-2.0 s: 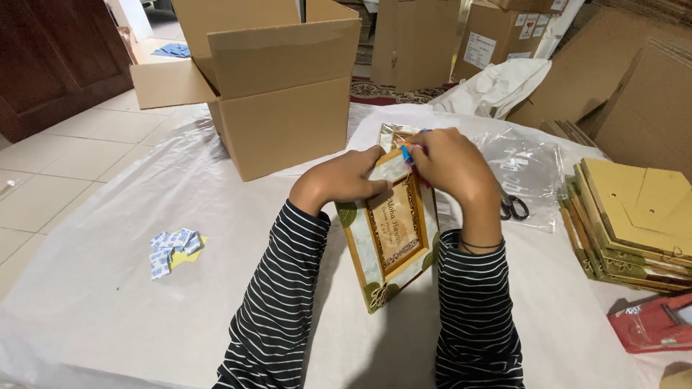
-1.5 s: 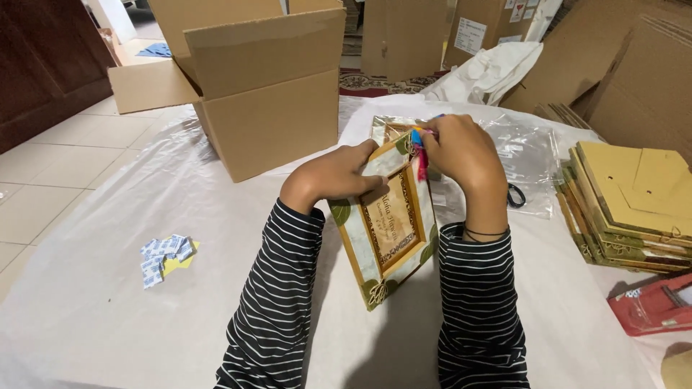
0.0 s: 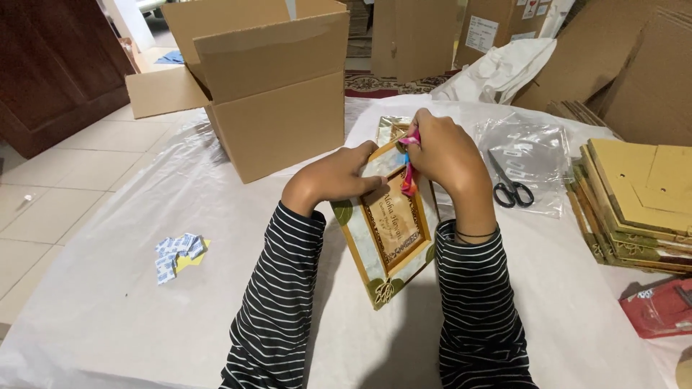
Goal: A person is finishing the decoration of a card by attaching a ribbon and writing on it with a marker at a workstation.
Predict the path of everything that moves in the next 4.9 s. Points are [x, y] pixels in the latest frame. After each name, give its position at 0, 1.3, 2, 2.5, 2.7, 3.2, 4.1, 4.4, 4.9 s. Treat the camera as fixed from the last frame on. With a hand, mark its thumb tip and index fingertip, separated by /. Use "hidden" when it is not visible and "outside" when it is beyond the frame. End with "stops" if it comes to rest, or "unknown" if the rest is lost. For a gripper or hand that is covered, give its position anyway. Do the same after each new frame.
small pink, orange and blue cloth: [409, 159] [419, 166] [450, 107] [433, 137] [438, 132] [432, 136] [430, 129] [430, 140] [430, 136]
right hand: [417, 145]/[417, 139] [432, 155]/[425, 146] [437, 117]/[435, 106] [427, 149]/[422, 138] [427, 143]/[423, 131] [426, 149]/[426, 139] [427, 141]/[428, 132] [424, 153]/[425, 142] [425, 148]/[424, 136]

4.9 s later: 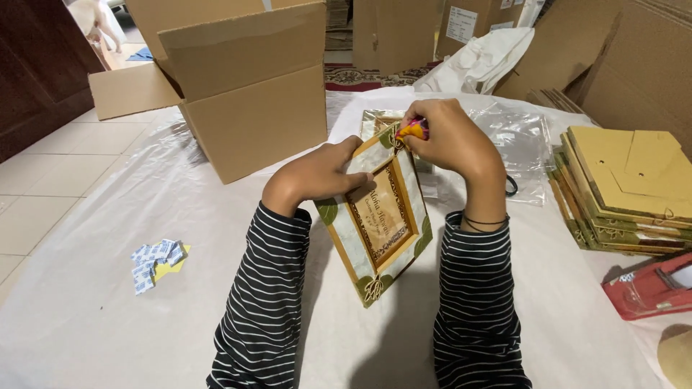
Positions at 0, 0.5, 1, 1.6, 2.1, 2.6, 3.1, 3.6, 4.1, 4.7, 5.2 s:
small pink, orange and blue cloth: [414, 130] [409, 126] [402, 132] [407, 129] [405, 145] [419, 138] [410, 133] [417, 126] [416, 132] [417, 129] [413, 124]
right hand: [410, 142]/[409, 129] [407, 134]/[404, 125] [401, 140]/[398, 134] [405, 137]/[403, 130] [403, 160]/[407, 150] [415, 155]/[419, 145] [411, 146]/[412, 142] [415, 137]/[413, 132] [412, 147]/[412, 137] [414, 143]/[414, 134] [411, 137]/[410, 129]

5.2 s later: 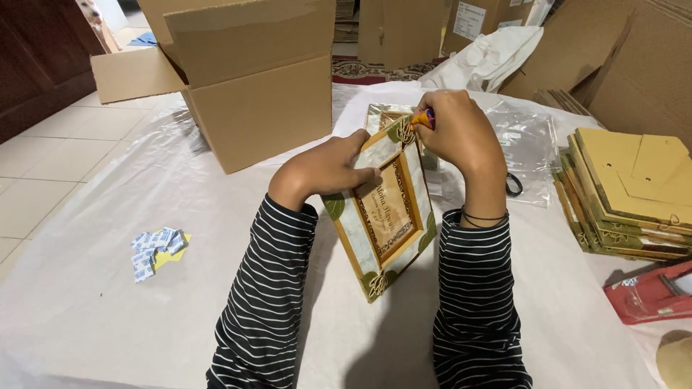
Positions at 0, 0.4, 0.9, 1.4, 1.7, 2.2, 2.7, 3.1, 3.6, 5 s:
small pink, orange and blue cloth: [424, 119] [424, 125] [427, 126] [420, 128] [419, 130] [422, 121] [428, 114] [402, 128] [402, 134] [396, 139]
left hand: [374, 176]/[368, 152] [374, 176]/[368, 150] [376, 177]/[369, 153] [376, 176]/[370, 152] [375, 175]/[370, 152] [374, 176]/[368, 151] [377, 176]/[371, 152] [387, 164]/[376, 152] [391, 145]/[373, 155] [392, 150]/[373, 156]
right hand: [421, 132]/[420, 124] [421, 136]/[420, 128] [421, 141]/[421, 129] [416, 142]/[416, 129] [415, 145]/[414, 132] [416, 135]/[415, 125] [415, 127]/[413, 115] [394, 139]/[392, 127] [399, 148]/[399, 139] [386, 154]/[390, 141]

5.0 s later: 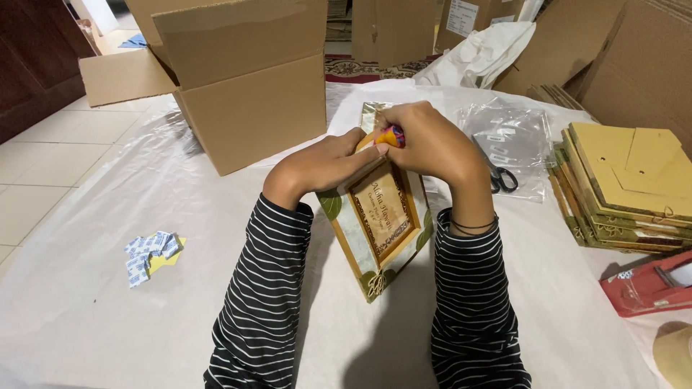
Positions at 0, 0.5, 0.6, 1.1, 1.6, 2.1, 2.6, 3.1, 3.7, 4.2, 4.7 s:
right hand: [380, 153]/[384, 140] [385, 155]/[381, 146] [389, 160]/[384, 154] [387, 158]/[383, 152] [384, 155]/[384, 148] [386, 161]/[378, 152] [381, 155]/[378, 146] [380, 154]/[377, 145] [380, 158]/[377, 150] [382, 157]/[381, 149] [381, 154]/[382, 140]

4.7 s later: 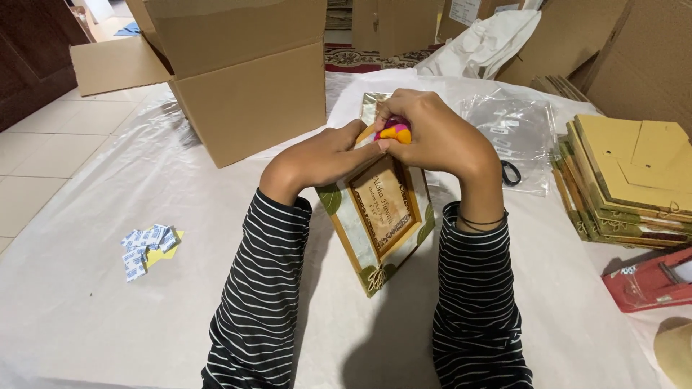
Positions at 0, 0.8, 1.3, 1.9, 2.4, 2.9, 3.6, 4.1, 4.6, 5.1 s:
left hand: [388, 146]/[368, 147] [386, 148]/[367, 147] [384, 149]/[365, 148] [381, 160]/[367, 148] [384, 164]/[367, 146] [383, 163]/[366, 146] [380, 167]/[367, 148] [382, 166]/[369, 148] [392, 121]/[371, 140] [390, 121]/[368, 143]
right hand: [384, 146]/[385, 132] [381, 141]/[382, 130] [381, 145]/[380, 130] [387, 141]/[386, 129] [390, 158]/[393, 149] [388, 158]/[388, 151] [387, 144]/[391, 136] [395, 149]/[395, 141] [390, 135]/[390, 125] [389, 150]/[384, 140]

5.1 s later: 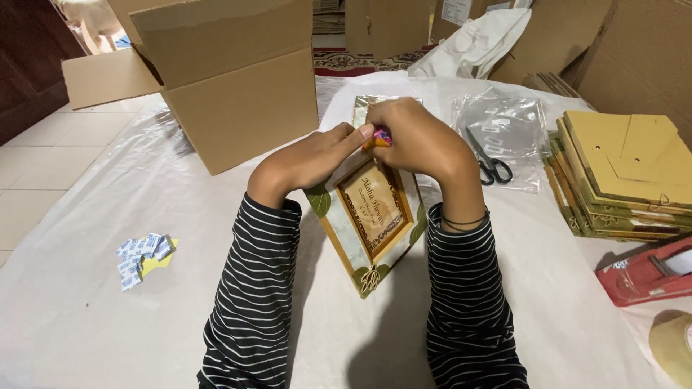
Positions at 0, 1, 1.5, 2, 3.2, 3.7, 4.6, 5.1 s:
small pink, orange and blue cloth: [378, 137] [362, 153] [354, 230] [376, 273] [363, 301] [374, 279] [410, 230] [412, 221]
left hand: [375, 124]/[357, 145] [345, 115]/[350, 115] [326, 200]/[334, 167] [363, 245]/[360, 216] [358, 235]/[365, 222] [339, 233]/[347, 214] [354, 237]/[356, 211] [351, 235]/[355, 210]
right hand: [379, 152]/[374, 142] [349, 165]/[348, 152] [353, 233]/[346, 232] [374, 277]/[372, 278] [356, 298]/[356, 297] [367, 280]/[369, 280] [398, 233]/[409, 230] [409, 229]/[415, 222]

